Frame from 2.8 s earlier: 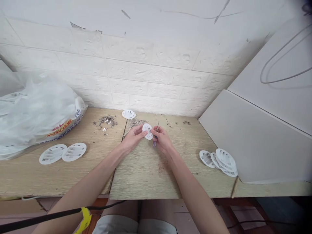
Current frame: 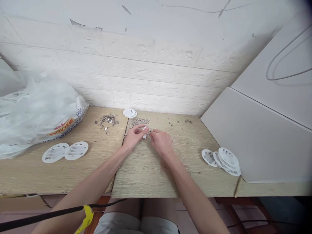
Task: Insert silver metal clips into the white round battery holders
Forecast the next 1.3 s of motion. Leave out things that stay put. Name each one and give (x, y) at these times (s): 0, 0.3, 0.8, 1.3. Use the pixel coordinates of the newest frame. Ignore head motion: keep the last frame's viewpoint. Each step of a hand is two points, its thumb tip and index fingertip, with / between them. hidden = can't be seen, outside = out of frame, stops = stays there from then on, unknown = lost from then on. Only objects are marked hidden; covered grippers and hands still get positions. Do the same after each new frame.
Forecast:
small screwdriver with purple handle: (152, 136) (152, 135) (156, 130) (154, 133)
right hand: (152, 135)/(151, 139) (152, 133)/(150, 136) (150, 129)/(149, 129) (150, 131)/(148, 130)

